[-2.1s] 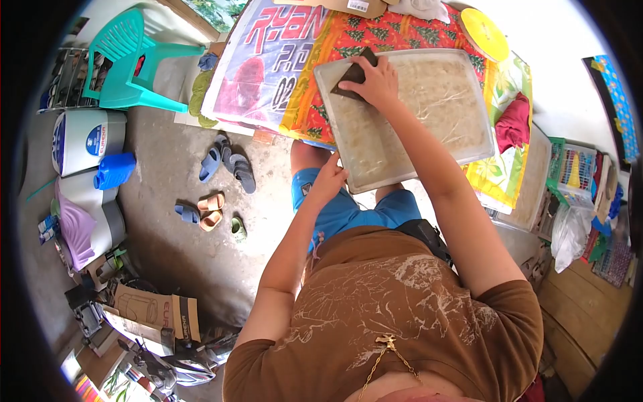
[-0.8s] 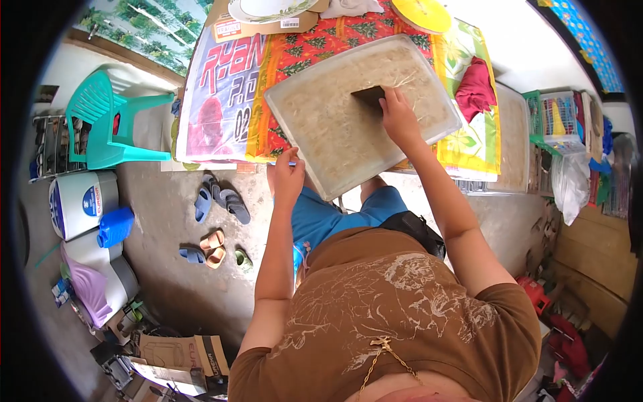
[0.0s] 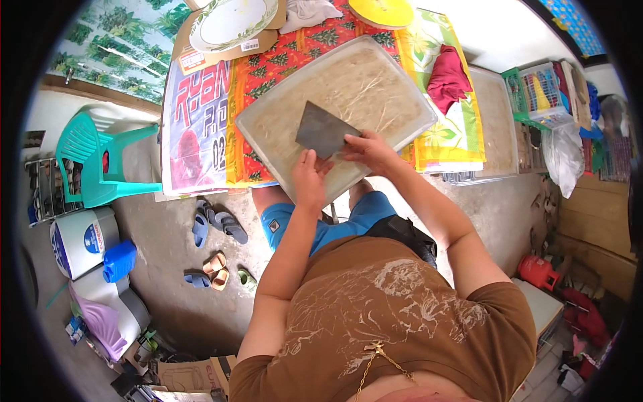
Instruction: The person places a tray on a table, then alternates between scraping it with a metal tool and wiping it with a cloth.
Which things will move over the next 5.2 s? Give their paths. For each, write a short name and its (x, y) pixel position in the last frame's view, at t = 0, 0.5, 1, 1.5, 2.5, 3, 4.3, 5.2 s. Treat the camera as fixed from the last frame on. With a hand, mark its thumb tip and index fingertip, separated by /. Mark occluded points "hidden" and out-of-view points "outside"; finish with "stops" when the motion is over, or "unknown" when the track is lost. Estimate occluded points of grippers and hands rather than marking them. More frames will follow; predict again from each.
flat dark metal scraper: (325, 131) (323, 133) (336, 130) (327, 149) (314, 127) (319, 160) (311, 163) (316, 158)
dark red cloth: (448, 78) (454, 74) (372, 113) (334, 127) (354, 111) (324, 133) (314, 138) (318, 116)
left hand: (312, 151)/(317, 147) (309, 148)/(311, 143) (321, 142)/(322, 132) (315, 157)/(318, 144) (297, 156)/(296, 140) (328, 183)/(329, 172) (323, 184)/(326, 173) (322, 184)/(325, 173)
right hand: (347, 135)/(346, 135) (416, 64)/(434, 52) (378, 124)/(363, 100) (342, 126)/(324, 114) (365, 122)/(355, 90) (347, 147)/(326, 140) (327, 156)/(314, 151) (324, 137)/(313, 131)

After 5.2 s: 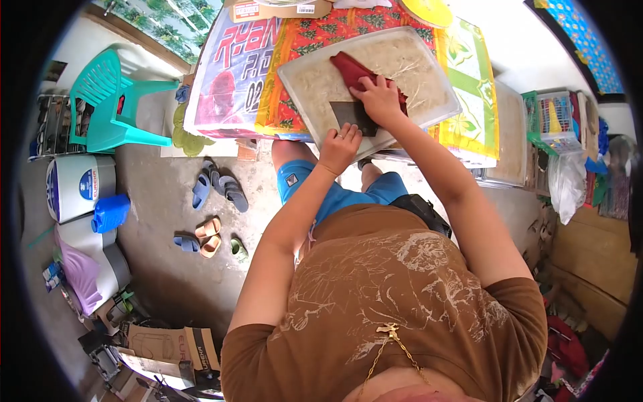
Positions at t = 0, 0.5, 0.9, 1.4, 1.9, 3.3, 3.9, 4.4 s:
flat dark metal scraper: (352, 117) (343, 123) (340, 113) (353, 116) (351, 123) (340, 111) (368, 109) (354, 113)
dark red cloth: (362, 78) (337, 93) (363, 106) (393, 104) (340, 96) (367, 105) (311, 87) (376, 52)
left hand: (352, 142)/(357, 132) (354, 142)/(355, 134) (355, 139)/(355, 133) (353, 137)/(353, 127) (353, 141)/(354, 136) (355, 137)/(349, 120) (351, 139)/(354, 129) (353, 136)/(357, 126)
right hand: (363, 98)/(353, 93) (346, 113)/(332, 110) (373, 133)/(356, 122) (392, 125)/(384, 115) (354, 111)/(339, 109) (371, 132)/(362, 118) (304, 114)/(293, 100) (356, 59)/(363, 45)

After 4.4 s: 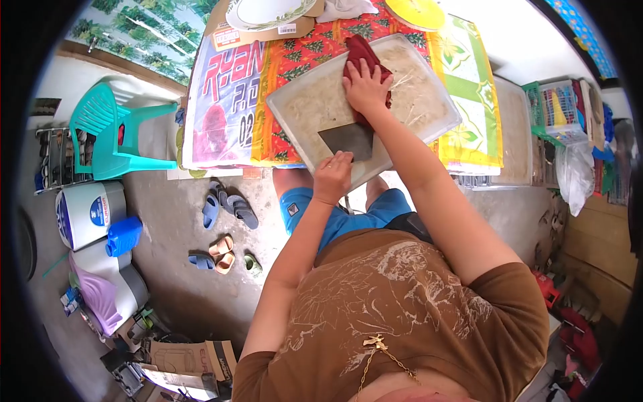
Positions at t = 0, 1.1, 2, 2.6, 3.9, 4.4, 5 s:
large rectangular metal tray: (362, 109) (378, 114) (381, 99) (378, 104) (379, 108) (369, 104) (376, 126)
flat dark metal scraper: (348, 141) (354, 121) (337, 44) stops
dark red cloth: (366, 68) (461, 164) (381, 67) (400, 60) (444, 133) (414, 83) (437, 135)
left hand: (348, 165)/(351, 155) (343, 132)/(350, 121) (339, 58)/(337, 47) (341, 78)/(327, 66) (304, 112)/(277, 105) (300, 117)/(277, 111) (301, 105)/(287, 91)
right hand: (345, 79)/(351, 62) (452, 147)/(463, 124) (365, 81)/(368, 65) (384, 48)/(394, 38) (437, 103)/(449, 85) (406, 68)/(413, 53) (431, 115)/(454, 100)

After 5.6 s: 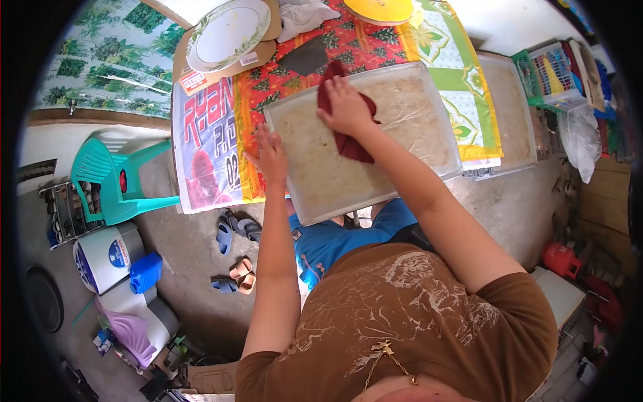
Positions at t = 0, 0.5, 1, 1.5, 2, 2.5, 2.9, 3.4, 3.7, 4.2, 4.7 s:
large rectangular metal tray: (362, 141) (360, 142) (359, 150) (367, 153) (373, 135) (376, 138) (377, 141) (378, 146) (372, 146) (372, 143) (368, 140)
dark red cloth: (345, 116) (313, 127) (307, 145) (316, 145) (322, 141) (354, 197) (424, 186) (482, 187) (474, 181) (410, 145) (352, 174)
left hand: (276, 134)/(260, 124) (283, 183)/(277, 183) (265, 186)/(287, 181) (273, 148)/(276, 146) (317, 209)/(326, 204) (303, 196)/(322, 199) (309, 196)/(319, 200) (305, 195)/(312, 197) (300, 196)/(306, 201) (295, 178)/(283, 169) (295, 179)/(287, 166)
right hand: (320, 111)/(331, 80) (289, 127)/(291, 97) (289, 149)/(274, 130) (299, 144)/(280, 128) (305, 139)/(290, 122) (342, 208)/(329, 207) (415, 187)/(404, 182) (469, 176)/(463, 169) (467, 163)/(462, 150) (391, 136)/(393, 112) (344, 178)/(328, 172)

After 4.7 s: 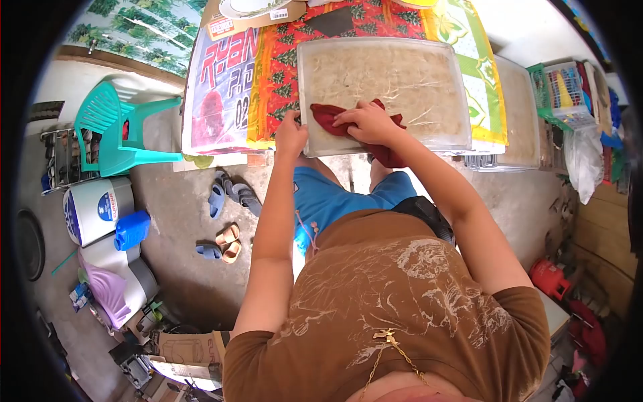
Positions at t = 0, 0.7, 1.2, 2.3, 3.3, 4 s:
dark red cloth: (362, 127) (376, 103) (374, 112) (340, 85) (448, 152) (367, 128)
left hand: (304, 126)/(298, 114) (305, 127)/(300, 115) (304, 127)/(299, 115) (298, 136)/(302, 138) (305, 144)/(302, 137) (305, 142)/(309, 143)
right hand: (353, 129)/(338, 122) (359, 87)/(353, 79) (355, 100)/(350, 96) (321, 88)/(308, 77) (442, 151)/(433, 143) (346, 134)/(334, 121)

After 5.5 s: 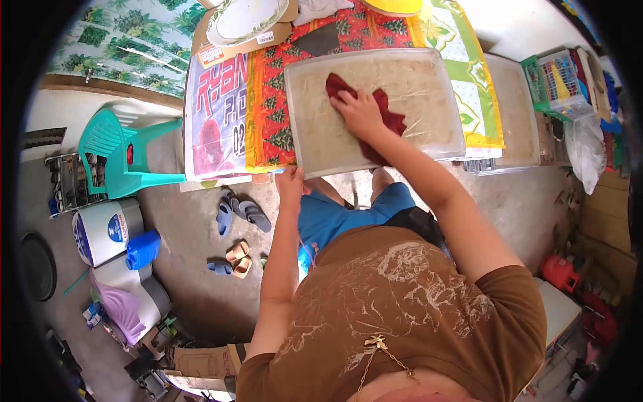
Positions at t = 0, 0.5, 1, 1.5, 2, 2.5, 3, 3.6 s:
dark red cloth: (370, 117) (343, 129) (406, 97) (375, 97) (443, 137) (460, 178) (370, 113) (442, 138)
left hand: (301, 167)/(304, 171) (301, 167)/(304, 170) (300, 166)/(298, 168) (306, 116)/(292, 105) (307, 115)/(292, 104) (300, 109)/(287, 97) stops
right hand: (345, 109)/(336, 99) (317, 127)/(308, 113) (394, 69)/(395, 57) (355, 81)/(349, 66) (436, 110)/(440, 95) (460, 152)/(459, 132) (348, 90)/(342, 75) (438, 108)/(440, 95)

